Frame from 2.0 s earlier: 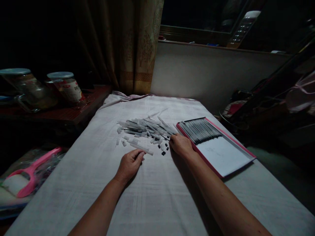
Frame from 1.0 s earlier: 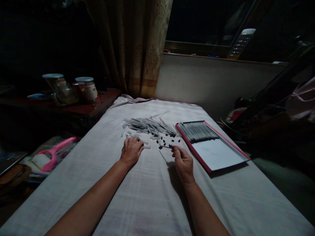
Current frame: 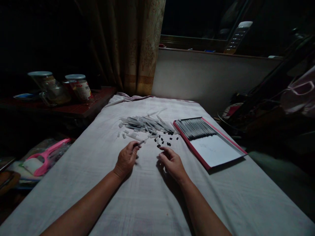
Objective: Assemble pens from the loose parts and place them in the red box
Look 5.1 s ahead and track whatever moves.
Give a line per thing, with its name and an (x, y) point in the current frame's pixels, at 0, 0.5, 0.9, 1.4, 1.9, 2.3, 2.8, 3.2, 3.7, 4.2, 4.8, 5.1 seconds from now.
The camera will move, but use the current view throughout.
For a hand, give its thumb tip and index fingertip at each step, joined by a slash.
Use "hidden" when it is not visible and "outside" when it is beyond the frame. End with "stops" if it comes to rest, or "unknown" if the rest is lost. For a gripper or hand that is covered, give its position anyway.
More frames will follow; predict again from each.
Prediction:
translucent pen barrel: (140, 144) (138, 145) (141, 146) (143, 147) stops
black pen end plug: (159, 146) (157, 144) (151, 147) (151, 145) (149, 148) (148, 149) (148, 150) (148, 150) (148, 149) hidden hidden hidden
right hand: (159, 154)/(158, 149) (159, 147)/(157, 146) (153, 148)/(150, 145) (152, 146)/(153, 146) (150, 150)/(149, 149) (150, 149)/(148, 152) (150, 150)/(149, 153) (150, 151)/(149, 151) (150, 150)/(148, 151) (149, 151)/(148, 152) (153, 145)/(153, 151) (151, 148)/(149, 147)

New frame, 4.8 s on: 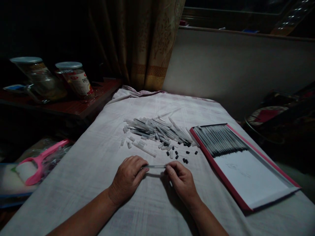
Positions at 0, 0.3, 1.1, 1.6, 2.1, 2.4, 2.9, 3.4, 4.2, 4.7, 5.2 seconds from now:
translucent pen barrel: (155, 167) (155, 167) (156, 165) (158, 165) (158, 165) (157, 163) (159, 160) (157, 160) (154, 165) stops
clear pen cap: hidden hidden hidden hidden (129, 139) (128, 146) (139, 155) (141, 156) (142, 161) stops
left hand: (148, 168)/(148, 167) (149, 168)/(149, 168) (148, 160)/(148, 159) (135, 130)/(135, 130) (128, 142)/(132, 142) (130, 150)/(130, 148) (139, 154)/(136, 152) (143, 156)/(138, 154) (146, 162)/(144, 160) (147, 164)/(144, 162) (147, 160)/(144, 156)
right hand: (167, 166)/(166, 173) (164, 169)/(160, 166) (167, 165)/(166, 165) (170, 162)/(168, 163) (169, 162)/(168, 164) (170, 162)/(168, 159) (174, 162)/(171, 159) (172, 163)/(169, 160) (165, 171)/(160, 167) stops

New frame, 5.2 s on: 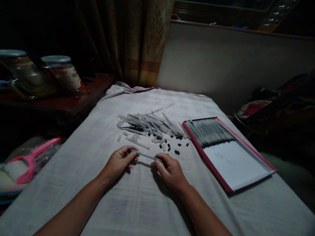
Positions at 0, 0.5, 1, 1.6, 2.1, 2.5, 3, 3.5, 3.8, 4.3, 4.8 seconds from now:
translucent pen barrel: (148, 156) (204, 127) (200, 127) (189, 127) hidden hidden hidden hidden hidden hidden hidden
clear pen cap: (136, 153) (198, 119) hidden hidden hidden hidden hidden hidden hidden hidden hidden
translucent pen barrel: hidden hidden hidden hidden (156, 130) (146, 149) (139, 149) (142, 144) stops
black ink refill: hidden hidden hidden hidden hidden hidden (164, 134) (172, 128) (164, 135) (163, 136) (152, 144)
left hand: (139, 152)/(137, 150) (138, 152)/(136, 148) (137, 151)/(136, 149) (137, 151)/(136, 149) (134, 149)/(133, 156) (138, 159)/(143, 151) (136, 153)/(138, 150) (141, 148)/(143, 144) (139, 147)/(143, 142) (139, 148)/(143, 142) (141, 149)/(145, 143)
right hand: (156, 161)/(152, 160) (211, 128)/(209, 130) (198, 127)/(197, 122) (189, 126)/(189, 124) (160, 133)/(162, 134) (157, 153)/(155, 153) (169, 140)/(169, 140) (183, 129)/(181, 129) (180, 130)/(180, 131) (179, 132)/(179, 133) (174, 139)/(170, 136)

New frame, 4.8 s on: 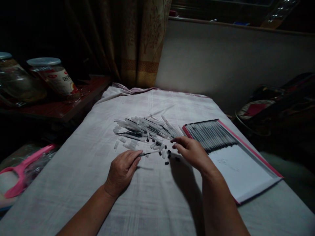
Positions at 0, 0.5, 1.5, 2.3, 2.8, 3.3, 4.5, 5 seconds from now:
translucent pen barrel: (141, 155) (143, 156) (141, 156) (143, 156) (143, 156) (143, 157) (151, 154) (160, 150)
black pen end plug: hidden (178, 147) (146, 154) (147, 155) (147, 155) (146, 157) (165, 150) hidden
left hand: (139, 159)/(143, 152) (141, 160)/(144, 154) (141, 160)/(144, 154) (141, 160)/(144, 154) (141, 160)/(143, 155) (142, 161)/(144, 155) (141, 160)/(142, 156) (123, 145)/(127, 141)
right hand: (174, 146)/(169, 142) (179, 149)/(177, 149) (146, 155)/(144, 157) (148, 157)/(147, 158) (148, 157)/(147, 156) (146, 157)/(148, 160) (164, 151)/(162, 155) (167, 154)/(165, 158)

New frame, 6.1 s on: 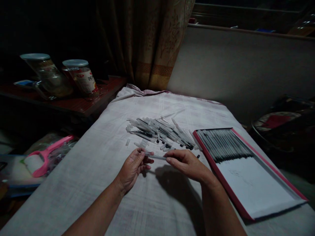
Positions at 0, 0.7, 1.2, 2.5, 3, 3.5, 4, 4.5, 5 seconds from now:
translucent pen barrel: (157, 157) (157, 158) (156, 161) (212, 140) hidden hidden hidden hidden hidden
clear pen cap: (147, 153) (147, 157) (147, 161) hidden hidden hidden hidden hidden hidden
black ink refill: hidden hidden hidden hidden (170, 129) (170, 136) (159, 152) (152, 151) (151, 151)
translucent pen barrel: hidden hidden hidden hidden hidden hidden hidden (173, 131) (174, 138)
left hand: (146, 151)/(144, 151) (152, 157)/(150, 157) (152, 162)/(151, 162) (152, 157)/(151, 153) (147, 153)/(146, 162) (146, 152)/(148, 161) (148, 154)/(147, 147) (149, 158)/(152, 157) (148, 157)/(150, 155)
right hand: (166, 159)/(163, 163) (165, 160)/(163, 164) (162, 163)/(160, 167) (218, 143)/(216, 142) (178, 134)/(177, 135) (176, 138)/(175, 139) (179, 150)/(177, 154) (175, 136)/(173, 137) (174, 139)/(173, 140)

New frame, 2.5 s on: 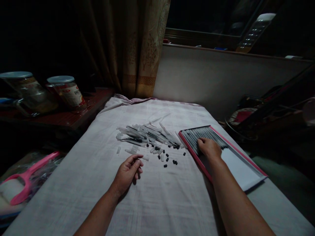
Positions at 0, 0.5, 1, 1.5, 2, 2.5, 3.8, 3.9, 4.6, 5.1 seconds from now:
black ink refill: hidden (158, 133) (159, 140) (149, 155) (143, 155) (142, 155) (134, 155) (136, 156) (135, 161) (131, 167)
translucent pen barrel: hidden hidden hidden hidden (160, 135) (162, 140) (163, 156) (163, 156) (160, 155) (154, 160)
left hand: (142, 160)/(142, 157) (137, 157)/(137, 166) (136, 156)/(139, 165) (138, 159)/(137, 152) (141, 162)/(143, 161) (139, 161)/(141, 159) (130, 155)/(131, 155) (131, 155)/(132, 156) (130, 154)/(136, 156) (143, 164)/(142, 157)
right hand: (199, 140)/(199, 139) (166, 137)/(165, 138) (164, 140)/(164, 142) (166, 151)/(165, 154) (162, 139)/(161, 140) (162, 141)/(161, 143) (156, 156)/(157, 155) (156, 155)/(157, 154) (152, 157)/(151, 156) (145, 161)/(143, 161)

